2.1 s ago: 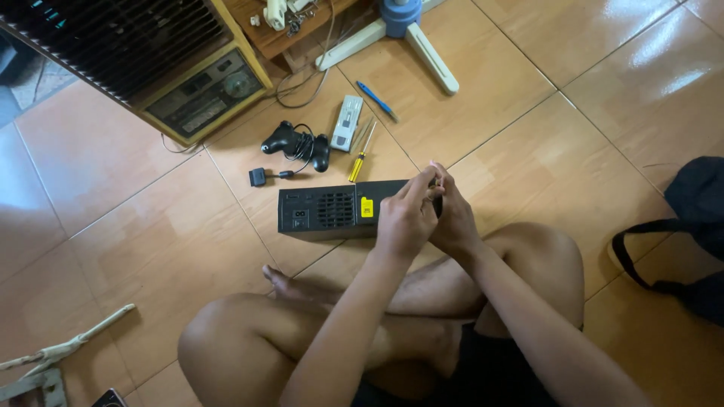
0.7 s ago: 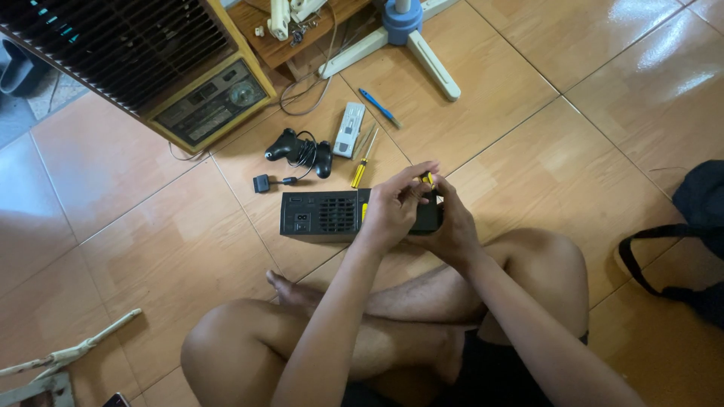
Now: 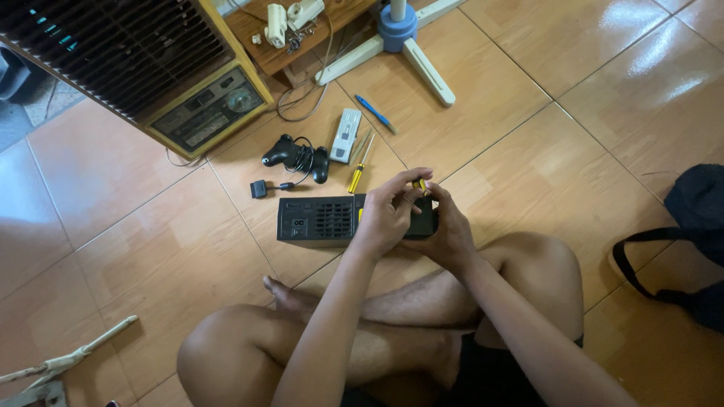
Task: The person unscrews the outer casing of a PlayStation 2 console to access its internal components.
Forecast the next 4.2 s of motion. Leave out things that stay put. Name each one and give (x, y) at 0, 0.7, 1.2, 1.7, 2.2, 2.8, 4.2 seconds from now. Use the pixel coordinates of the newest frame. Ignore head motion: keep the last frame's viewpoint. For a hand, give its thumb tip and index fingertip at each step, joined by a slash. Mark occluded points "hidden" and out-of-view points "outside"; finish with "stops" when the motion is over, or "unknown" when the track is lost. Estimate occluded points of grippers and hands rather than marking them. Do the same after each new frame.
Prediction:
left hand: (420, 188)/(430, 171) (443, 202)/(434, 181) (433, 195)/(431, 175) (439, 200)/(430, 181) (426, 190)/(430, 179) (430, 191)/(431, 178) (434, 199)/(436, 184)
right hand: (395, 239)/(426, 180) (396, 239)/(429, 188) (396, 240)/(427, 192) stops

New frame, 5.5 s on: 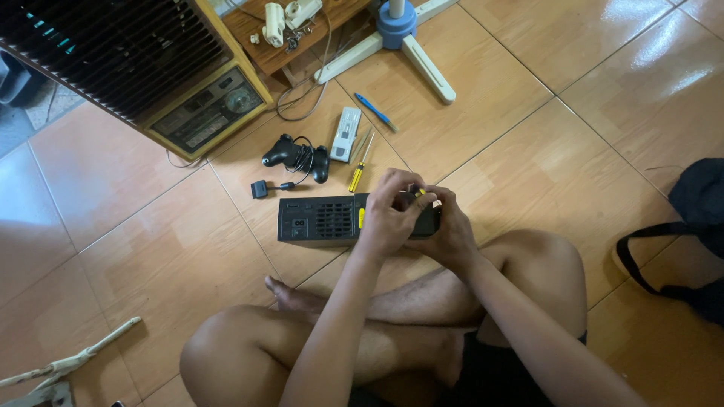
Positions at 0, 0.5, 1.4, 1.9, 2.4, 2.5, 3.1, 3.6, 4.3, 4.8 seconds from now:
black PlayStation 2 console: (353, 222) (354, 221) (353, 222) (354, 223) (354, 222) (354, 222) (353, 223) (353, 222) (347, 220) (336, 214)
left hand: (434, 197)/(427, 188) (442, 204)/(437, 189) (440, 208)/(425, 195) (438, 202)/(427, 187) (433, 201)/(428, 192) (435, 200)/(424, 190) (441, 207)/(435, 196) (436, 198)/(437, 186) (411, 184)/(409, 168) (410, 226)/(406, 179)

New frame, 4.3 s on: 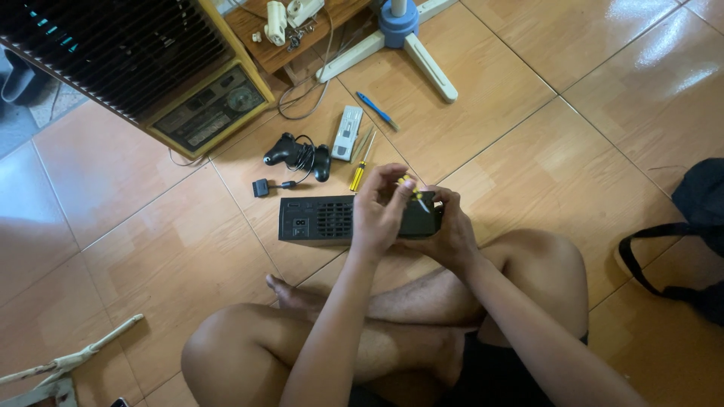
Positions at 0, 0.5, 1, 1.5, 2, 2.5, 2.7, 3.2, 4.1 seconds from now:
black PlayStation 2 console: (348, 220) (338, 215) (357, 224) (356, 232) (356, 232) (357, 234) (356, 232) (359, 234) (353, 228)
yellow and black screwdriver: (413, 191) hidden hidden hidden hidden hidden hidden (372, 185) (423, 184)
left hand: (412, 185)/(410, 169) (411, 227)/(408, 180) (387, 245)/(391, 195) (389, 247)/(387, 197) (392, 245)/(385, 198) (391, 247)/(386, 198) (391, 248)/(385, 198) (385, 192)/(394, 155) (420, 186)/(428, 165)
right hand: (397, 239)/(435, 199) (396, 237)/(431, 194) (396, 241)/(430, 188) (396, 244)/(423, 188) (394, 245)/(418, 189) (394, 244)/(416, 189) (394, 245)/(415, 188) (399, 245)/(419, 186) (397, 239)/(425, 192)

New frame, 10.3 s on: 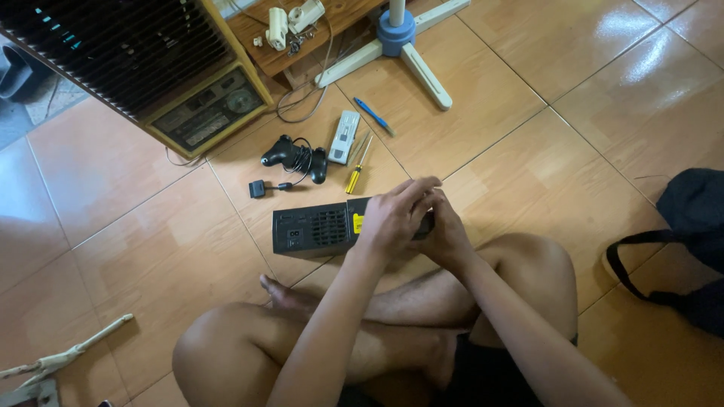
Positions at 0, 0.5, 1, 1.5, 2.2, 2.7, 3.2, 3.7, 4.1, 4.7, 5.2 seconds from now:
black PlayStation 2 console: (350, 227) (354, 236) (356, 250) (359, 259) (356, 261) (355, 261) (356, 259) (354, 261) (354, 258) (356, 261) (360, 265)
hard drive with black adapter: (391, 216) (390, 219) (391, 217) (392, 220) (391, 223) (392, 221) (391, 215) (390, 211) (389, 203) (388, 210) (400, 231)
left hand: (437, 197)/(438, 185) (362, 207)/(356, 171) (365, 245)/(350, 202) (364, 249)/(351, 208) (365, 254)/(360, 207) (367, 253)/(360, 206) (366, 249)/(360, 201) (365, 243)/(358, 195) (362, 237)/(354, 188) (359, 242)/(350, 190) (361, 274)/(356, 198)
right hand: (394, 239)/(417, 192) (403, 240)/(414, 192) (398, 241)/(412, 196) (401, 242)/(417, 186) (400, 247)/(422, 192) (410, 250)/(429, 196) (402, 239)/(415, 207) (400, 236)/(413, 202) (396, 239)/(411, 218) (403, 239)/(408, 210) (403, 236)/(407, 206)

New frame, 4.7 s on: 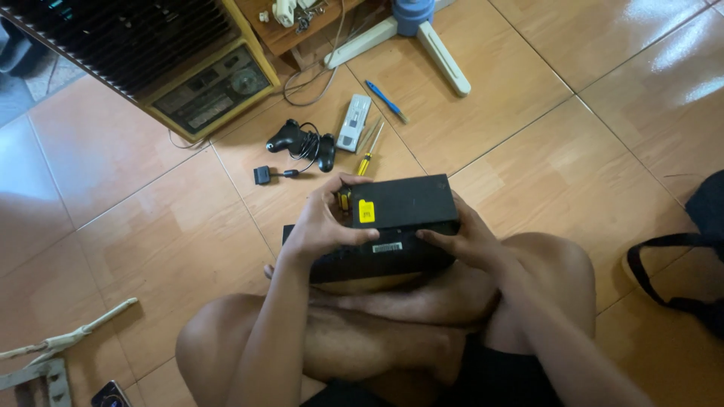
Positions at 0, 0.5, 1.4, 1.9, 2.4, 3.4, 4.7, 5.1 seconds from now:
black PlayStation 2 console: (368, 256) (372, 260) (375, 260) (381, 255) (381, 254) (374, 255) (399, 230) (402, 209)
hard drive with black adapter: (403, 203) (414, 225) (420, 217) (424, 144) (439, 155) (455, 167) (457, 156) (457, 156)
yellow and black screwdriver: (344, 200) (344, 220) hidden hidden hidden hidden hidden hidden
left hand: (373, 237)/(364, 182) (375, 271)/(371, 191) (367, 263)/(369, 228) (367, 269)/(370, 230) (369, 267)/(370, 229) (371, 287)/(368, 221) (381, 283)/(393, 217) (369, 259)/(367, 216)
right hand: (417, 235)/(424, 204) (417, 231)/(422, 200) (424, 206)/(430, 186) (431, 150)/(433, 144) (442, 162)/(449, 166) (466, 178)/(469, 180) (483, 201)/(472, 208) (500, 209)/(478, 204)

